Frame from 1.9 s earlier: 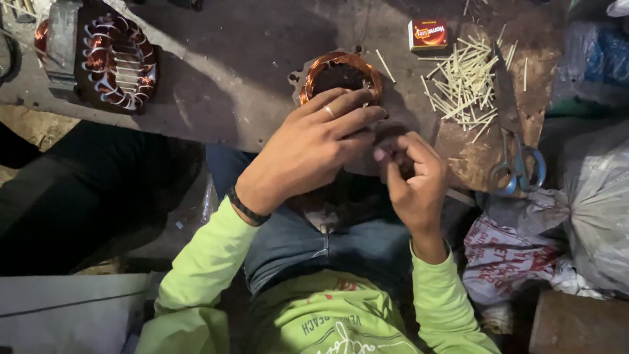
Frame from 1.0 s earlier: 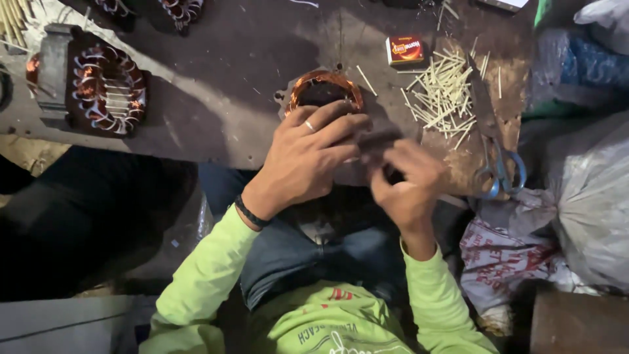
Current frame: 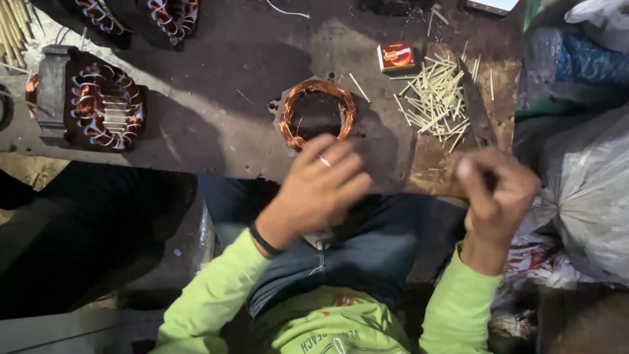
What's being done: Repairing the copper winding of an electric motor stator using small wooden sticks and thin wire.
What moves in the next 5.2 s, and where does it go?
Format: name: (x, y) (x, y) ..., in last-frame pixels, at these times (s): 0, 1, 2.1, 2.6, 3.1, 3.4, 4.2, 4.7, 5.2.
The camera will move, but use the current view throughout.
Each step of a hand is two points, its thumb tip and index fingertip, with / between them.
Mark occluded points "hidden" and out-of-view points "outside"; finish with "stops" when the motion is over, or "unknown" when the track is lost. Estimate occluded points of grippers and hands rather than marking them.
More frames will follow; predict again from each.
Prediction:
thin cream stick-like sleeve: hidden hidden (471, 215) (457, 215) (438, 207) (453, 206) (442, 209) (432, 207) (430, 205)
left hand: (353, 195)/(361, 184) (308, 162)/(264, 142) (407, 204)/(412, 193) (407, 207)/(409, 195) (394, 211)/(393, 170) (378, 199)/(384, 181) (394, 203)/(397, 186) stops
right hand: (462, 164)/(457, 168) (438, 137)/(431, 127) (463, 206)/(482, 205) (448, 206)/(466, 204) (432, 197)/(441, 201) (445, 197)/(454, 201) (436, 202)/(446, 204) (425, 197)/(435, 203) (422, 198)/(433, 201)

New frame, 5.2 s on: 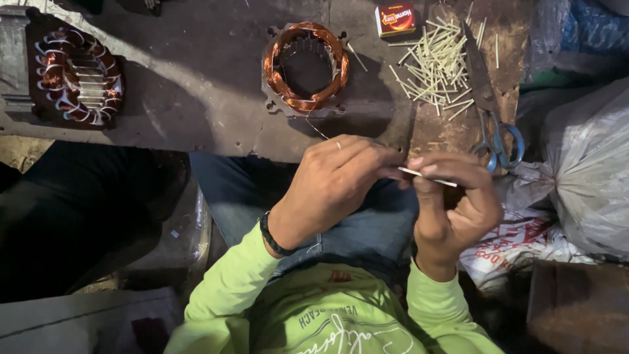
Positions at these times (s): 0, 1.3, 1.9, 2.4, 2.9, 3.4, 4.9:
thin cream stick-like sleeve: (428, 177) hidden (306, 124) (310, 128) (313, 127) (263, 111) (263, 111)
left hand: (386, 175)/(391, 154) (364, 189)/(373, 167) (302, 173)/(320, 135) (311, 156)/(324, 148) (318, 144)/(317, 137) (284, 162)/(226, 102) (360, 158)/(363, 147)
right hand: (420, 169)/(431, 173) (355, 166)/(357, 153) (324, 175)/(323, 164) (350, 136)/(349, 128) (388, 91)/(393, 56) (339, 158)/(367, 102) (406, 159)/(412, 159)

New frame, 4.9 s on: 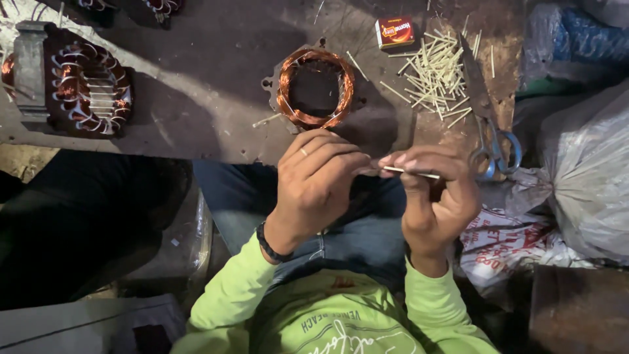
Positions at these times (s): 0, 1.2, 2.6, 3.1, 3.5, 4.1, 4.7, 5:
thin cream stick-like sleeve: (411, 172) (431, 178) (397, 167) (395, 163) (396, 168) (391, 164) (378, 157) (367, 158)
left hand: (361, 166)/(363, 155) (381, 169)/(383, 162) (360, 163)/(363, 151) (359, 169)/(364, 153) (352, 170)/(364, 152) (354, 164)/(361, 151) (338, 154)/(337, 146) (349, 161)/(342, 139)
right hand: (405, 166)/(411, 166) (423, 171)/(432, 171) (388, 163)/(401, 157) (373, 158)/(379, 152) (380, 156)/(380, 157) (384, 158)/(393, 155) (378, 153)/(379, 151) (364, 152)/(366, 148)

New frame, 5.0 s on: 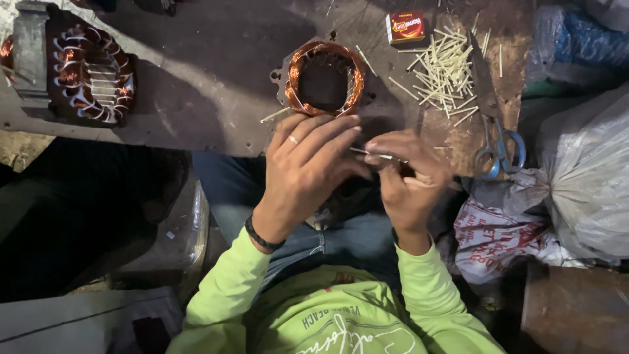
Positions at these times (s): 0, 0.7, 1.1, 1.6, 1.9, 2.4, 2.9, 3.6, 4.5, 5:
round stator with copper winding: (324, 81) (324, 81) (324, 81) (324, 81) (324, 81) (324, 81) (324, 81) (331, 103) stops
thin cream stick-like sleeve: (375, 154) (329, 154) (329, 154) (329, 154) (329, 154) (329, 154) (329, 154) hidden hidden hidden
left hand: (358, 157)/(353, 135) (274, 197)/(275, 182) (311, 182)/(289, 152) (313, 172)/(313, 157) (330, 186)/(331, 177) (353, 184)/(360, 171) (314, 241)/(336, 208) (348, 155)/(379, 129) (350, 163)/(373, 141) (348, 162)/(358, 150)
right hand: (372, 149)/(374, 145) (313, 148)/(389, 88) (331, 160)/(390, 95) (357, 139)/(367, 135) (344, 143)/(346, 134) (477, 160)/(476, 170) (405, 151)/(396, 140) (361, 189)/(373, 163) (372, 159)/(384, 154) (377, 180)/(384, 172)

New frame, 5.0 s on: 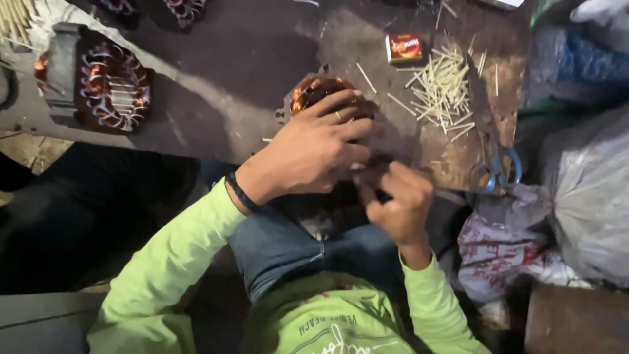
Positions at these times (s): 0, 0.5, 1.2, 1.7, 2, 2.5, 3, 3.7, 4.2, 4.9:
round stator with copper winding: (326, 111) (328, 108) (325, 103) (322, 103) (322, 104) (325, 104) (327, 107) (326, 105) (325, 103) (326, 98)
left hand: (347, 170)/(357, 159) (348, 176)/(365, 163) (349, 165)/(365, 148) (339, 166)/(358, 151) (349, 163)/(357, 153) (334, 173)/(364, 150) (348, 173)/(356, 156) (345, 166)/(357, 155) (343, 165)/(358, 156) (340, 197)/(359, 172)
right hand: (376, 188)/(384, 180) (367, 186)/(374, 183) (365, 178)/(369, 176) (386, 163)/(388, 152) (365, 170)/(366, 169) (383, 188)/(389, 185) (383, 173)/(388, 166) (365, 174)/(368, 165) (378, 157)/(388, 154) (409, 134)/(414, 121)

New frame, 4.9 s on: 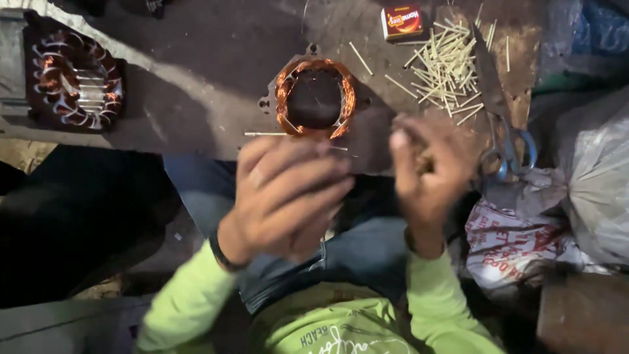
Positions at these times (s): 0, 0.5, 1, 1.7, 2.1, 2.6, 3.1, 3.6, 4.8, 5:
left hand: (328, 204)/(346, 178) (313, 197)/(295, 173) (289, 173)/(262, 127) (303, 158)/(307, 134) (338, 172)/(341, 138) (300, 158)/(316, 139) (287, 174)/(295, 145) (333, 184)/(340, 172) (386, 197)/(394, 195) (386, 201)/(394, 199)
right hand: (400, 133)/(405, 119) (354, 151)/(353, 175) (375, 140)/(373, 117) (350, 151)/(351, 139) (365, 150)/(366, 137) (352, 136)/(354, 140) (421, 103)/(428, 79) (409, 93)/(410, 83) (473, 182)/(489, 182) (466, 191)/(484, 191)

